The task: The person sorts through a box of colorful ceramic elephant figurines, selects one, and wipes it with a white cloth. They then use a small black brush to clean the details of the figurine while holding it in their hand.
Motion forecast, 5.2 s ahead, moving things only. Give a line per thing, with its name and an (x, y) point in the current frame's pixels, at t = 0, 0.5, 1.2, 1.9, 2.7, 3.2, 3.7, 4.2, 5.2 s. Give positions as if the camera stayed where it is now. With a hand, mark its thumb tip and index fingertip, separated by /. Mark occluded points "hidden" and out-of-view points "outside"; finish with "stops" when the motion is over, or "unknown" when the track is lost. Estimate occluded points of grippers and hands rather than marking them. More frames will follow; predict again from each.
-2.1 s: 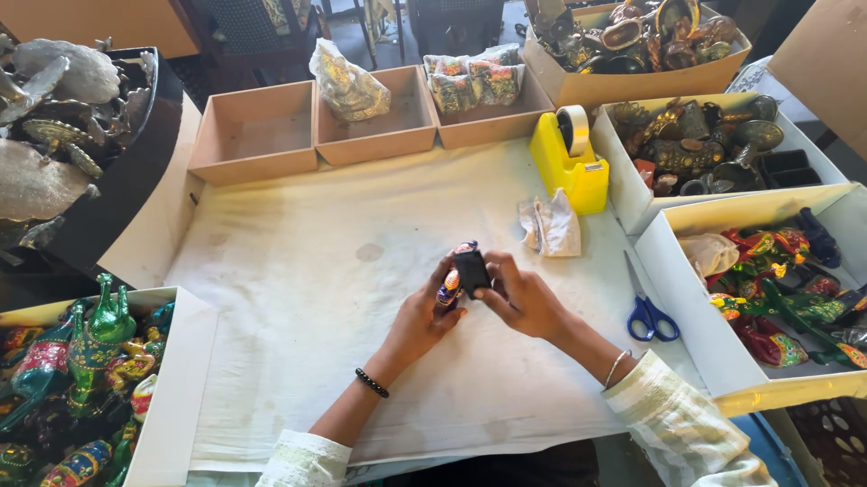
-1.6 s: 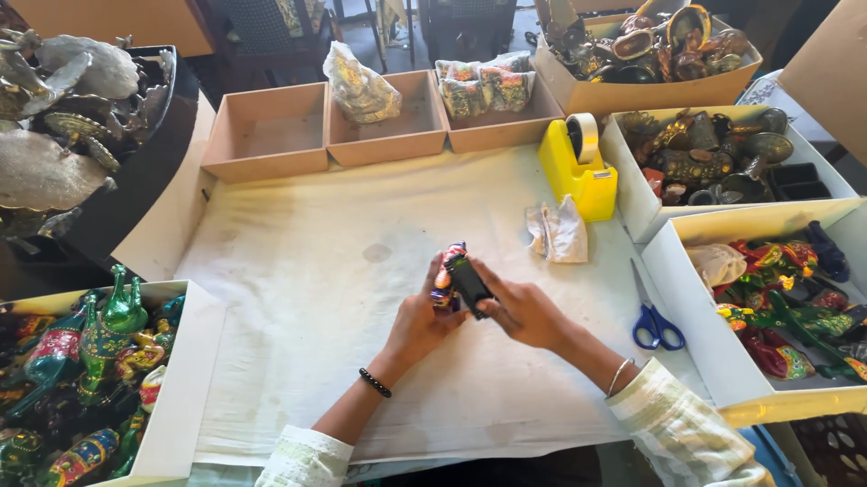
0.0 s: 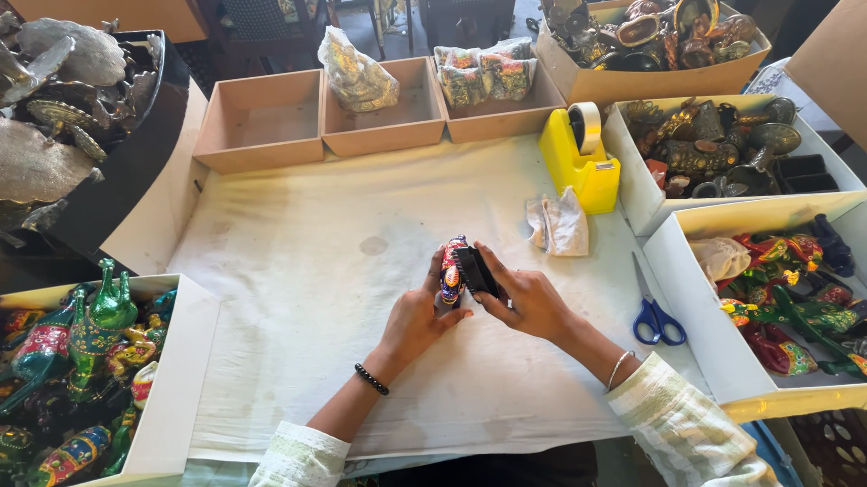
small black brush: (475, 272) (478, 271) (479, 268) (486, 256) (475, 269) (476, 267) (476, 274) (476, 272) (480, 266)
right hand: (479, 299)/(482, 239) (481, 297)/(484, 236) (482, 293)/(484, 234) (486, 277)/(497, 221) (482, 297)/(487, 239) (480, 293)/(485, 235) (480, 298)/(481, 240) (480, 298)/(480, 241) (481, 291)/(485, 233)

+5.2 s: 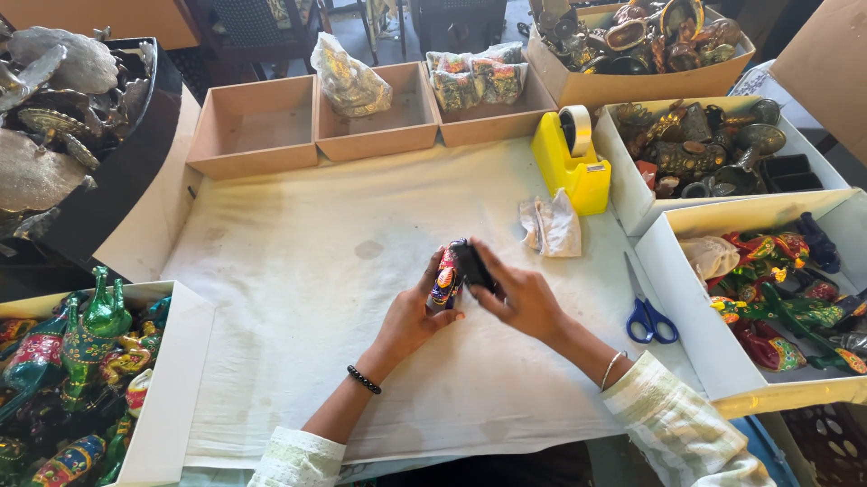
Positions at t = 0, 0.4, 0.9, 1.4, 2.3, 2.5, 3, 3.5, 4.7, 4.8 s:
small black brush: (474, 266) (468, 272) (465, 280) (468, 271) (468, 275) (467, 285) (476, 269) (470, 273) (478, 272) (471, 280)
left hand: (463, 317)/(434, 245) (455, 309)/(435, 245) (448, 309)/(441, 248) (444, 296)/(432, 261) (440, 304)/(430, 262) (440, 306)/(432, 262) stops
right hand: (475, 292)/(479, 234) (471, 297)/(472, 237) (469, 307)/(467, 246) (475, 294)/(468, 240) (476, 289)/(473, 261) (472, 304)/(469, 272) (474, 293)/(484, 232) (473, 295)/(473, 240) (478, 286)/(488, 230) (472, 296)/(481, 235)

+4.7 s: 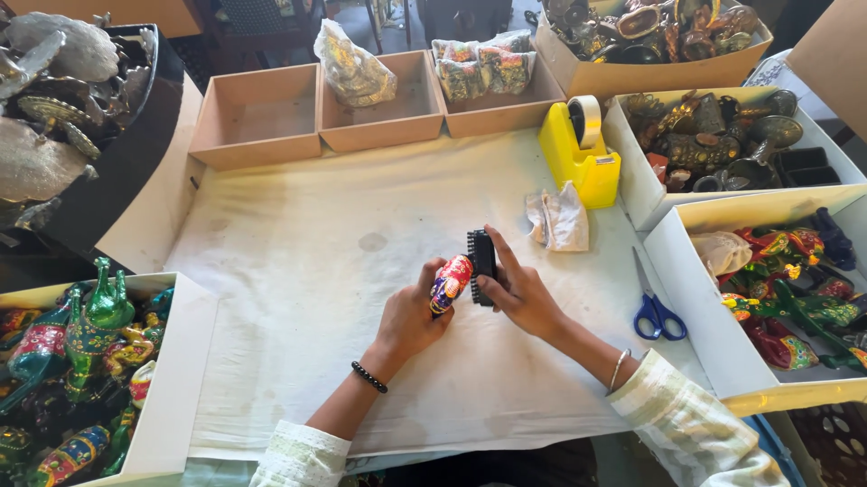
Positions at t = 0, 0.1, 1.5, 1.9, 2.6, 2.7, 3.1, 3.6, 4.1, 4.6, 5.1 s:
blue and red painted elephant figurine: (450, 283) (445, 282) (453, 289) (457, 291) (456, 292) (453, 302) (455, 296) (451, 291) stops
small black brush: (482, 266) (474, 275) (480, 274) (491, 264) (482, 276) (471, 285) (482, 273) (475, 275) (469, 279) (478, 275) (482, 270)
right hand: (481, 281)/(493, 224) (476, 291)/(485, 229) (481, 288)/(486, 231) (487, 277)/(494, 224) (487, 282)/(482, 235) (475, 299)/(463, 254) (488, 270)/(486, 231) (482, 289)/(479, 239) (471, 301)/(475, 243) (473, 297)/(479, 236) (476, 293)/(484, 232)

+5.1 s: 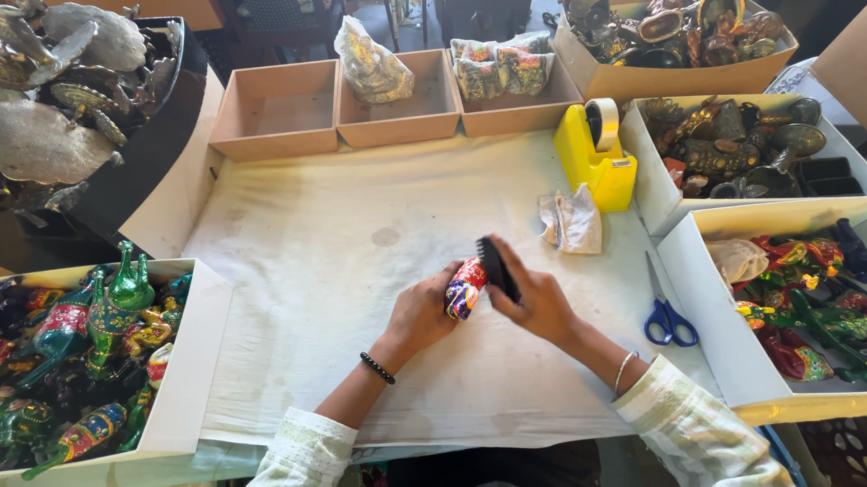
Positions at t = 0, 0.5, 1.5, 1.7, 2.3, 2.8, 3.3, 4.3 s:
blue and red painted elephant figurine: (465, 288) (463, 287) (435, 259) (442, 260) stops
small black brush: (497, 269) (492, 274) (494, 253) (480, 262) (484, 258) (492, 256) (481, 278) (479, 274)
left hand: (463, 303)/(459, 259) (463, 300)/(461, 260) (453, 276)/(450, 285) (447, 287)/(445, 288) (454, 281)/(449, 286) (447, 290)/(441, 286) (455, 283)/(446, 272) (451, 281)/(444, 276)
right hand: (490, 292)/(501, 231) (487, 295)/(495, 237) (488, 277)/(516, 218) (479, 287)/(484, 234) (487, 280)/(483, 237) (505, 267)/(502, 241) (477, 299)/(494, 232) (477, 293)/(491, 229)

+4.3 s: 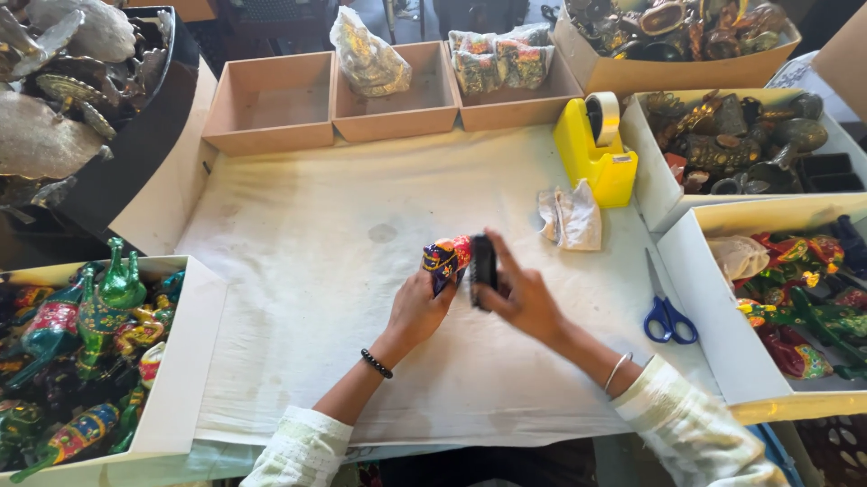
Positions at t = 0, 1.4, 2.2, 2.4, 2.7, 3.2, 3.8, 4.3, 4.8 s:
blue and red painted elephant figurine: (447, 258) (444, 256) (444, 257) (445, 262) (452, 265) (450, 266) (453, 271) (457, 275) (459, 277)
left hand: (454, 277)/(446, 272) (452, 278)/(448, 279) (454, 280)/(450, 285) (453, 283)/(452, 284) (455, 284)/(450, 281) (457, 287)/(453, 271) (459, 290)/(454, 265) (460, 294)/(452, 264) (460, 302)/(454, 269)
right hand: (480, 290)/(495, 226) (478, 280)/(494, 220) (478, 282)/(492, 222) (469, 299)/(478, 235) (478, 288)/(497, 225) (476, 299)/(489, 237) stops

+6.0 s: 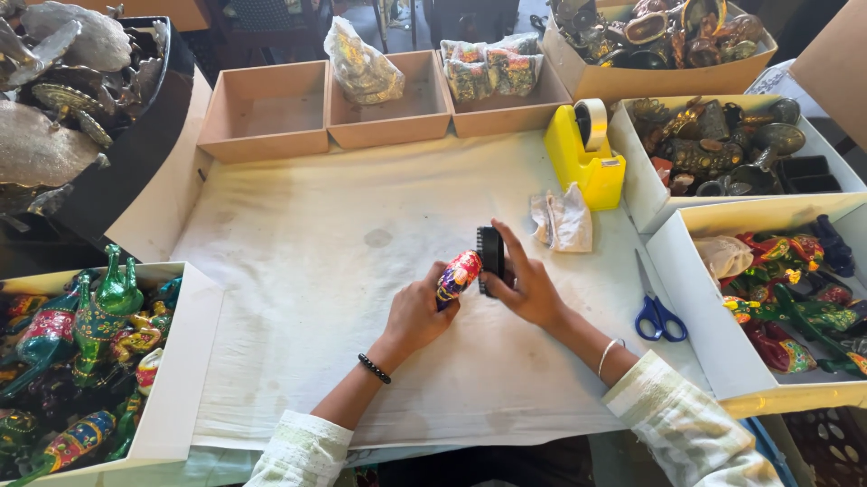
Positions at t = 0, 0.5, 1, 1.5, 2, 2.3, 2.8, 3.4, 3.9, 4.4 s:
blue and red painted elephant figurine: (458, 276) (454, 273) (449, 270) (439, 259) (449, 268) stops
small black brush: (490, 260) (490, 252) (484, 256) (486, 255) (474, 275) (481, 255) (480, 261) (479, 263) (476, 271) (477, 264)
right hand: (486, 279)/(500, 219) (486, 268)/(499, 213) (479, 276)/(494, 218) (498, 267)/(463, 248) (482, 285)/(446, 298) (494, 269)/(458, 269) (492, 273)/(463, 270) (499, 265)/(479, 245) (490, 273)/(478, 258) (491, 272)/(486, 250)

